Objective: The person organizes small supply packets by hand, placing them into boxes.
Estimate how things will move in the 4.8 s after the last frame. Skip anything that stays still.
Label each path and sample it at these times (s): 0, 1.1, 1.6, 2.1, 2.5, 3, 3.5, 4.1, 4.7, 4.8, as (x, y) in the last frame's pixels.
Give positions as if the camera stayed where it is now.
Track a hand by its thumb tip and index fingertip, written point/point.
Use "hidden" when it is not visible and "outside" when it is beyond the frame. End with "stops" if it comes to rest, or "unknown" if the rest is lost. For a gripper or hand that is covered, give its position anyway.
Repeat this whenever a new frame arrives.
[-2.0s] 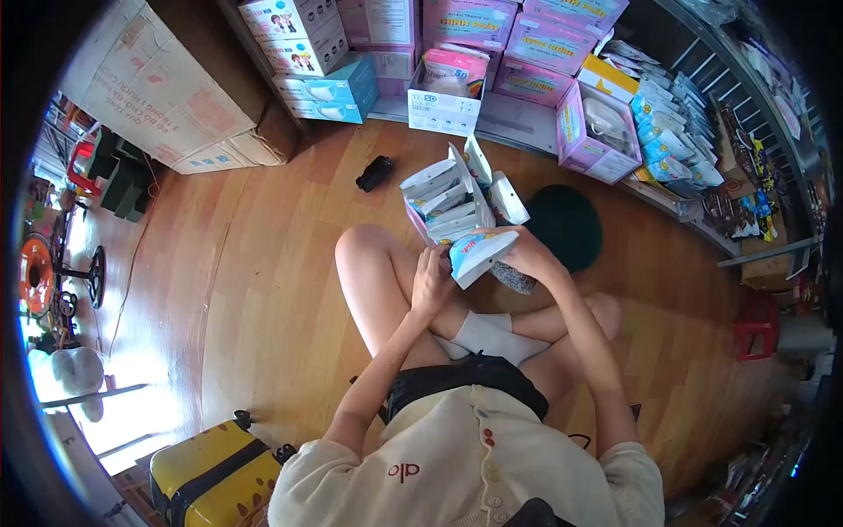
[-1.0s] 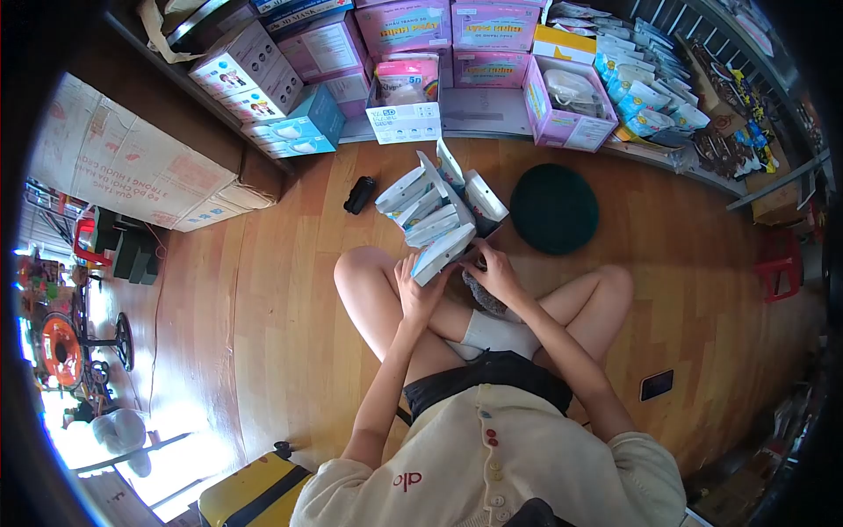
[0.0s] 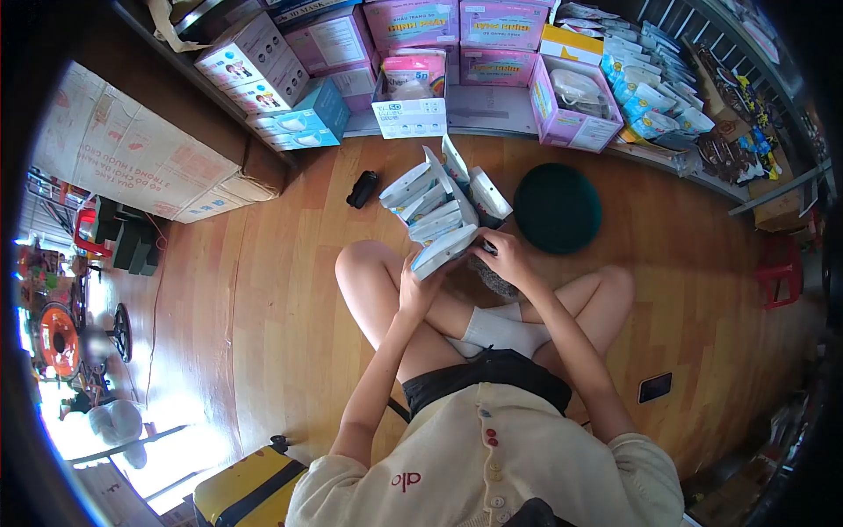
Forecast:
pink box filled with mask packets: (443, 206) (443, 206) (443, 206) (443, 206) (443, 206) (457, 217) (477, 240) stops
white and blue mask packet: (444, 250) (453, 242) (451, 242) (451, 248) (458, 246) (474, 258) (521, 272) (519, 269) (515, 264) (511, 261)
gray cleaning cloth: (494, 278) (494, 278) (494, 278) (494, 278) (494, 278) (494, 278) (588, 284) (551, 280) (521, 277) (517, 269)
left hand: (451, 269)/(446, 252) (436, 269)/(432, 246) (444, 265)/(434, 244) (438, 266)/(433, 249) (444, 259)/(438, 240) (397, 215)/(382, 201) (458, 267)/(437, 241) (506, 302)/(505, 287) (505, 309)/(505, 300) (505, 303)/(506, 296)
right hand: (472, 251)/(473, 233) (469, 250)/(471, 237) (471, 248)/(475, 238) (472, 246)/(474, 237) (502, 242)/(509, 242) (489, 242)/(491, 243) (573, 245)/(574, 254) (560, 278)/(538, 273) (521, 274)/(538, 263) (523, 266)/(539, 257)

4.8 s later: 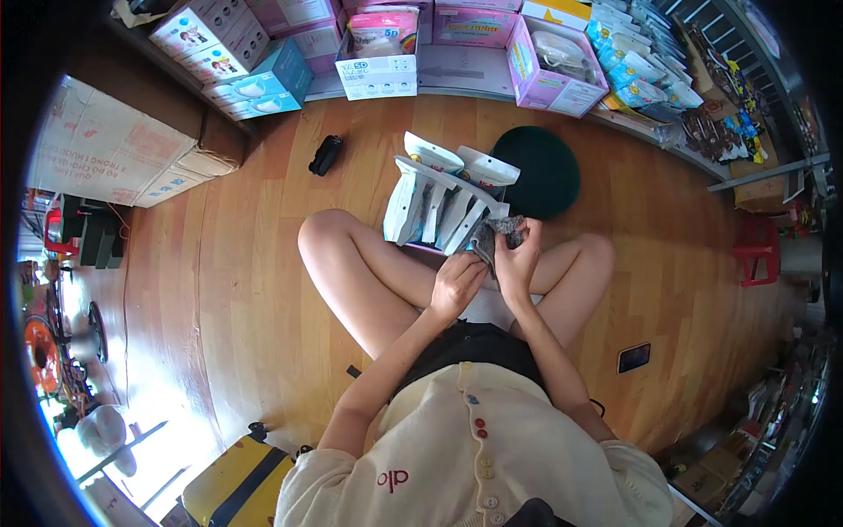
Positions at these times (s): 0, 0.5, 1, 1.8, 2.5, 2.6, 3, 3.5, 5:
gray cleaning cloth: (498, 237) (553, 220) (494, 262) (549, 217) (519, 234) (519, 234) hidden hidden hidden
left hand: (482, 272)/(484, 265) (479, 275)/(480, 264) (477, 284)/(480, 273) (464, 275)/(464, 261) (391, 237)/(378, 219) (394, 230)/(386, 220) (386, 220)/(388, 224) (372, 226)/(363, 217) (424, 261)/(406, 236)
right hand: (501, 232)/(518, 223) (571, 215)/(584, 201) (490, 255)/(509, 239) (551, 203)/(567, 193) (425, 215)/(408, 205) (426, 219)/(409, 211) (416, 199)/(406, 196) (396, 204)/(388, 202) (430, 219)/(415, 220)

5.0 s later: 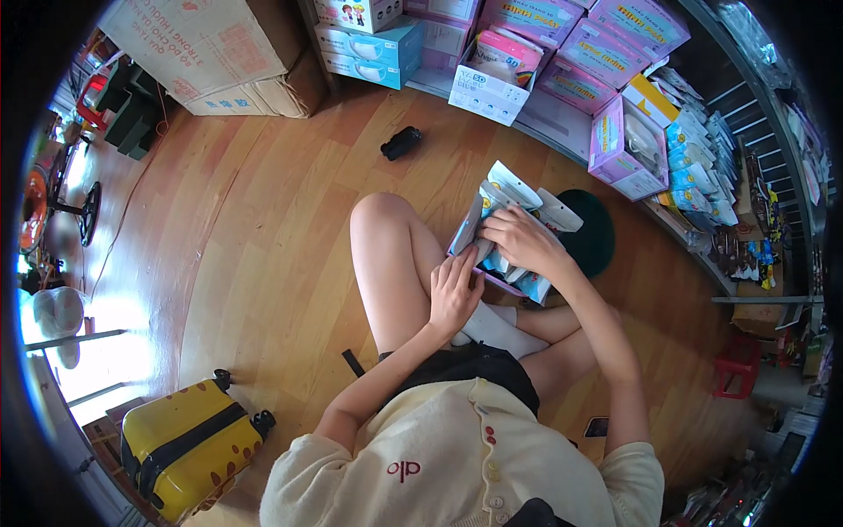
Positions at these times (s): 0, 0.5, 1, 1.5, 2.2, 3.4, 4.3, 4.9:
white and blue mask packet: (535, 285) (535, 285) (535, 285) (535, 285) (535, 285) (535, 285) (552, 277) hidden
left hand: (479, 278)/(476, 249) (467, 269)/(463, 263) (479, 273)/(468, 275) (476, 272)/(486, 253) (480, 265)/(479, 250) (473, 273)/(476, 253) (513, 287)/(519, 275) (503, 281)/(508, 265)
right hand: (499, 243)/(486, 238) (489, 237)/(483, 232) (510, 232)/(499, 220) (510, 235)/(510, 231) (502, 239)/(501, 239) (539, 244)/(529, 236) (557, 279)/(563, 270) (532, 244)/(547, 226)

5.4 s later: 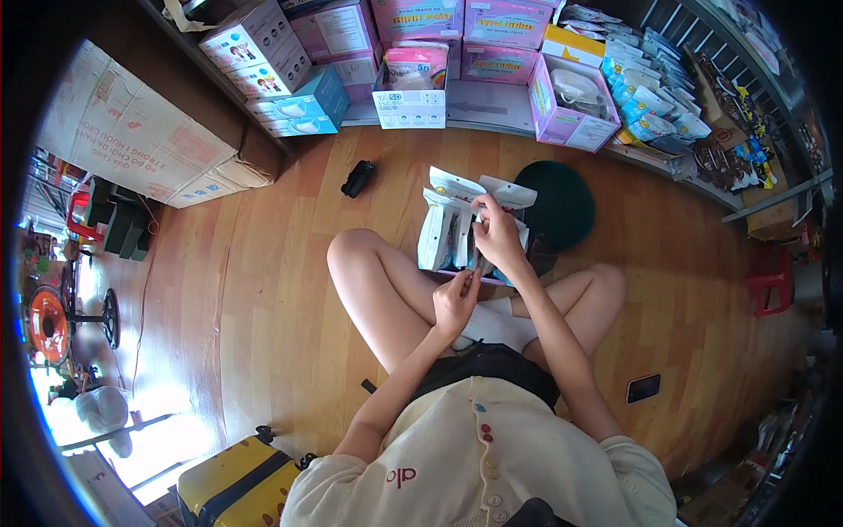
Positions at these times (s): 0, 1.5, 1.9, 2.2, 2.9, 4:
left hand: (474, 276)/(469, 272) (468, 216)/(457, 229) (443, 208)/(444, 219) (425, 210)/(426, 182) (448, 206)/(452, 192) (390, 242)/(412, 232)
right hand: (475, 222)/(476, 208) (496, 286)/(516, 237) (515, 287)/(522, 243) (518, 238)/(523, 202) (512, 232)/(508, 206) (528, 277)/(529, 252)

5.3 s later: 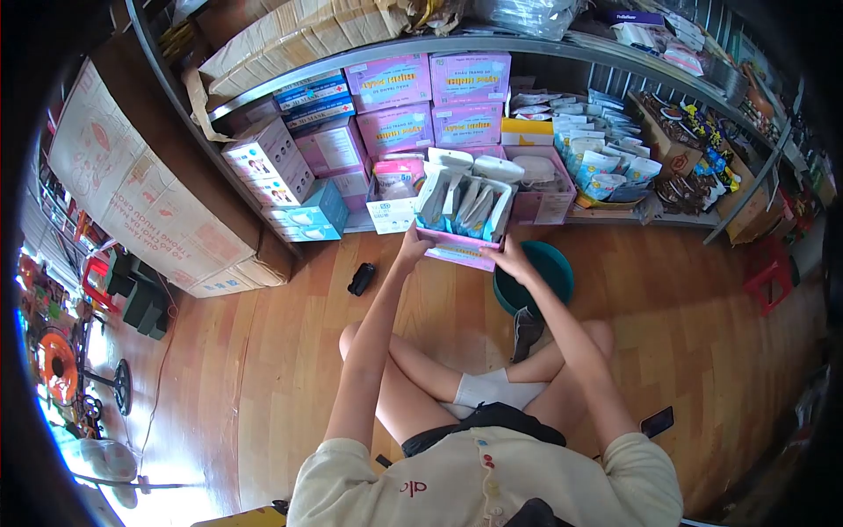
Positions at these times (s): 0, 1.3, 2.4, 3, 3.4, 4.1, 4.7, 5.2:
pink box filled with mask packets: (465, 213) (481, 200) (458, 181) stops
white and blue mask packet: (497, 216) (469, 215) (442, 179) stops
open pink box with QR label: (540, 187) (540, 187) (540, 187) (540, 187) (540, 187) (535, 187) (520, 283) (454, 311)
bag of white cup-shaped masks: (536, 170) (536, 170) (536, 170) (536, 170) (536, 170) (535, 172) (518, 276) (449, 305)
left hand: (432, 243)/(429, 214) (451, 224)/(446, 197) (439, 208)/(423, 195) (433, 213)/(419, 220) (435, 215)/(416, 221) (363, 361)/(361, 352) (448, 350)/(449, 337) (425, 325)/(422, 323)
right hand: (479, 248)/(491, 228) (445, 251)/(481, 226) (470, 216)/(489, 199) (477, 243)/(495, 220) (523, 343)/(519, 330) (546, 211)/(549, 189) (535, 325)/(536, 318) (473, 343)/(474, 338)

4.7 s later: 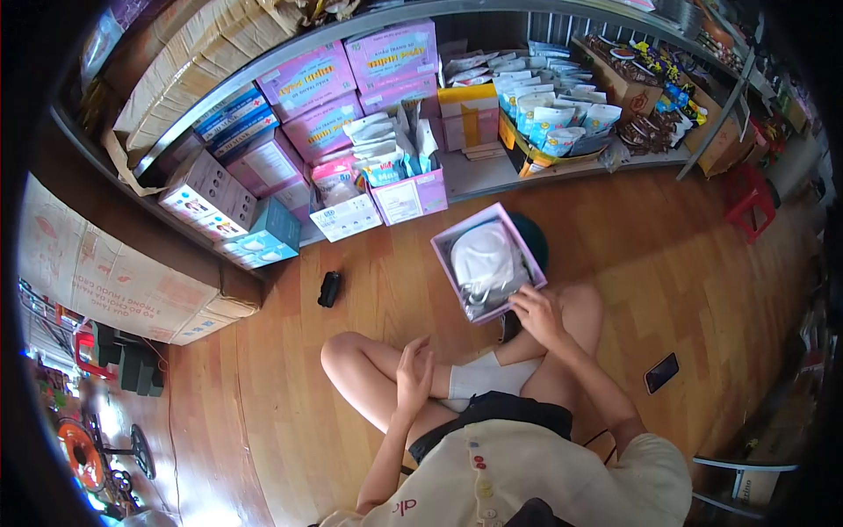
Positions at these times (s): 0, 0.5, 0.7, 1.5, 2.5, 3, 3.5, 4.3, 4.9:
gray cleaning cloth: (510, 325) (510, 325) (510, 325) (480, 279) (534, 288) (546, 277) (555, 273) (503, 340) (525, 356)
open pink box with QR label: (489, 263) (426, 304) (425, 302) (429, 300) (519, 222) (528, 202) (539, 191) (436, 309) (436, 308)
bag of white cup-shaped masks: (485, 258) (420, 300) (421, 297) (425, 297) hidden hidden hidden (509, 225) (509, 225)
left hand: (427, 354)/(424, 340) (400, 327)/(398, 324) (401, 324)/(398, 320) (383, 297)/(404, 310) (500, 251)/(483, 209) (506, 242)/(487, 195) (513, 235)/(496, 185) (429, 264)/(429, 265) (436, 316)/(469, 298)
right hand: (513, 307)/(513, 301) (453, 336)/(453, 331) (474, 317)/(473, 310) (461, 240)/(450, 272) (531, 260)/(553, 236) (548, 248)/(562, 227) (561, 242)/(575, 218) (493, 314)/(486, 320) (512, 326)/(505, 327)

